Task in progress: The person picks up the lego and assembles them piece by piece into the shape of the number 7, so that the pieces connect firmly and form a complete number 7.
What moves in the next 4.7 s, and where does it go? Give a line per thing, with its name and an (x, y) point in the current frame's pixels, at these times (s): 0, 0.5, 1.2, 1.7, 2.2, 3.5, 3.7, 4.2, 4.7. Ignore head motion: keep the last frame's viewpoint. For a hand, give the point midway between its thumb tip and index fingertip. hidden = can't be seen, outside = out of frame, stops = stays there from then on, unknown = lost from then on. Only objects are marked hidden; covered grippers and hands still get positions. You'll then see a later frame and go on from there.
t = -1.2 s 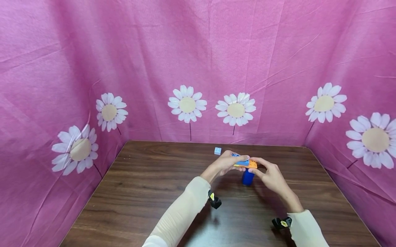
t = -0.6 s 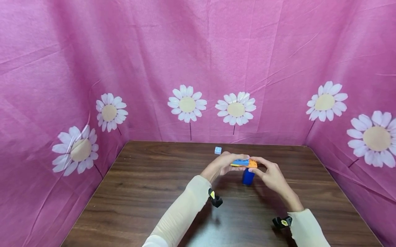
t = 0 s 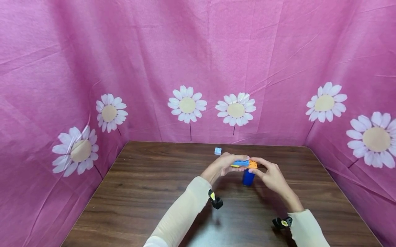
blue and orange lego assembly: (247, 170) (242, 169) (219, 169) (218, 168) (218, 168) (218, 168) (218, 167) stops
small pale blue lego brick: (218, 151) (218, 151) (218, 151) (218, 151) (218, 151) (222, 153) (224, 152) (226, 150) (226, 149)
left hand: (253, 161) (245, 163) (220, 164) (218, 163) (218, 164) (218, 163) (218, 162) (218, 161) (217, 159)
right hand: (255, 166) (248, 166) (224, 167) (231, 161) (224, 150) (226, 154) (227, 154) (228, 152) (228, 151)

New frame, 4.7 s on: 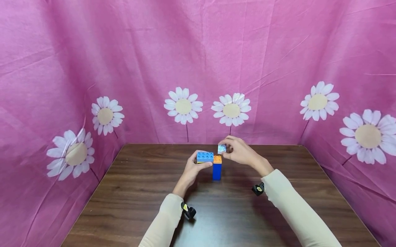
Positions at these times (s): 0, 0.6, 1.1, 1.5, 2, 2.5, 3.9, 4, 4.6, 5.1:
left hand: (214, 159) (214, 156) (214, 156) (214, 156) (214, 156) (214, 157) (214, 156) (214, 156) (214, 157) (201, 155)
right hand: (224, 151) (222, 152) (221, 154) (220, 155) (219, 157) (219, 157) (219, 157) (220, 157) (221, 162) (221, 163)

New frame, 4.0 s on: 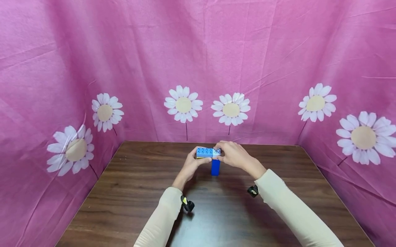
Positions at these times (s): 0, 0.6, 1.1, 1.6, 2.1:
left hand: (213, 155) (213, 155) (200, 153) (206, 155) (206, 159)
right hand: (219, 156) (220, 160) (220, 161) (226, 162) (225, 164)

